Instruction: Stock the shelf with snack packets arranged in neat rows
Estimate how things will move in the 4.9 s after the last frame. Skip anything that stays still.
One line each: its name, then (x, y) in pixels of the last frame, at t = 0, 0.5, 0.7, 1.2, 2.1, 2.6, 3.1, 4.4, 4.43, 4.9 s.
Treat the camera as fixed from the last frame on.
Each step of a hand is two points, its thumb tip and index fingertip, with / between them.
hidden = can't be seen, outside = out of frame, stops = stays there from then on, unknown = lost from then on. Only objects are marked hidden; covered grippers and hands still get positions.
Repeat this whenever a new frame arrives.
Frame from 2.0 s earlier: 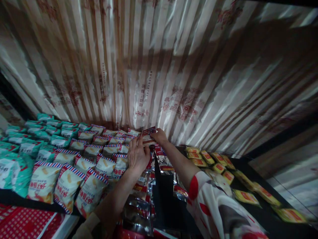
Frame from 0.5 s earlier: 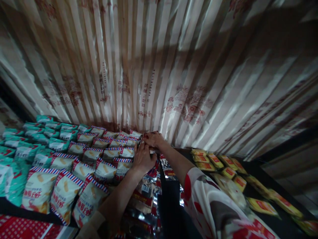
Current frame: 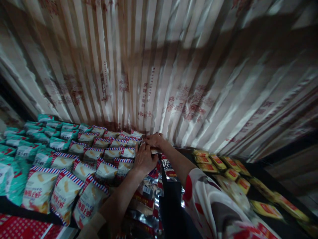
red and silver foil snack packet: (150, 145) (149, 145) (150, 145) (151, 145) (159, 144) (156, 140) (157, 142) (162, 144) stops
red and silver foil snack packet: hidden hidden hidden hidden (150, 176) (150, 173) (150, 174) (145, 177) (144, 177) (151, 162)
left hand: (156, 154)/(152, 149) (156, 154)/(152, 148) (155, 154)/(152, 147) (156, 153)/(152, 145) (156, 153)/(151, 144) (154, 151)/(155, 147) (154, 151)/(156, 149) (147, 148)/(153, 148) (147, 148)/(153, 148) (150, 141)/(149, 139)
right hand: (145, 139)/(145, 140) (144, 139)/(144, 140) (144, 137)/(145, 140) (147, 137)/(146, 137) (163, 142)/(160, 142) (154, 141)/(151, 145) (157, 141)/(157, 149) (162, 158)/(165, 165) (163, 158)/(165, 165) (165, 147)/(163, 151)

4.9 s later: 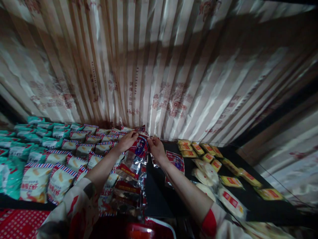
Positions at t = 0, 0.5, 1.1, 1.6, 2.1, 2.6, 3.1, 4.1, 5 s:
red and silver foil snack packet: (138, 151) (138, 144) (139, 141) (139, 140) (136, 141) stops
red and silver foil snack packet: (175, 166) (175, 166) (175, 166) (175, 166) (175, 166) (179, 196) (180, 224) outside outside
left hand: (137, 133)/(137, 132) (133, 136)/(134, 131) (134, 137)/(136, 137) (133, 135)/(134, 134) (151, 156)/(155, 152) outside outside outside outside
right hand: (148, 138)/(147, 141) (144, 130)/(145, 133) (144, 130)/(145, 130) (143, 129)/(144, 130) (167, 161)/(164, 159) (180, 225)/(172, 204) outside/(174, 232) outside outside

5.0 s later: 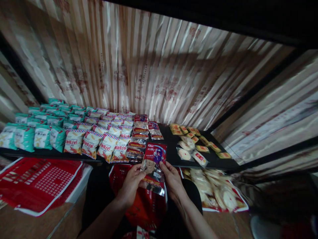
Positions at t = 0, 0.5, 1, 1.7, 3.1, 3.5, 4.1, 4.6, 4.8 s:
red and silver foil snack packet: (154, 167) (139, 166) (140, 156) (139, 148) (138, 147) stops
left hand: (148, 172)/(146, 166) (132, 165)/(132, 161) (132, 156)/(131, 153) (134, 148)/(131, 145) (132, 149)/(128, 148) (131, 148)/(127, 146) (132, 146)/(128, 145) unknown
right hand: (159, 162)/(158, 161) (145, 158)/(145, 160) (144, 152)/(144, 156) (143, 150)/(144, 152) (147, 142)/(145, 139) (145, 140)/(144, 138) (144, 140)/(143, 140) (144, 140)/(143, 139) (149, 137)/(148, 136)

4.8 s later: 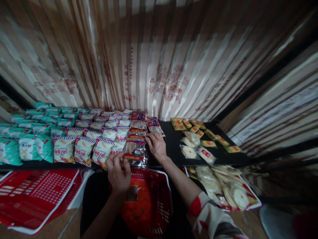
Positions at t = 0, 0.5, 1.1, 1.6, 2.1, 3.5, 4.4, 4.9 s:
red and silver foil snack packet: (155, 126) (156, 128) (158, 148) (159, 149) (159, 148) (144, 174) (133, 157) (133, 156)
left hand: (126, 160)/(125, 155) (156, 174)/(162, 172) (157, 172)/(156, 171) (161, 167)/(161, 170) (158, 177)/(159, 178) (136, 185)/(129, 166) (125, 164)/(125, 159) (127, 161)/(127, 156)
right hand: (148, 138)/(146, 136) (157, 141)/(157, 136) (166, 164)/(164, 160) (168, 168)/(164, 165) (158, 167)/(156, 157) (151, 169)/(151, 164) (138, 156)/(137, 157) (138, 157)/(138, 159)

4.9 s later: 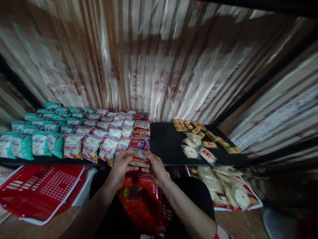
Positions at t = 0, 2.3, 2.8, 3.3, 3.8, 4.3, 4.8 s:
red and silver foil snack packet: (139, 152) (139, 148) (138, 147) stops
right hand: (144, 153)/(143, 155) (144, 138)/(144, 141) stops

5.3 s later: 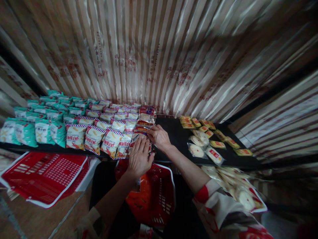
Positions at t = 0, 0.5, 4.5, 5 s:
orange snack packet: (140, 194) (140, 194) (171, 201) (186, 186)
left hand: (152, 153)/(150, 141) (149, 164)/(149, 149) (165, 217)/(166, 209) unknown
right hand: (148, 133)/(146, 135) (158, 136)/(154, 133) unknown

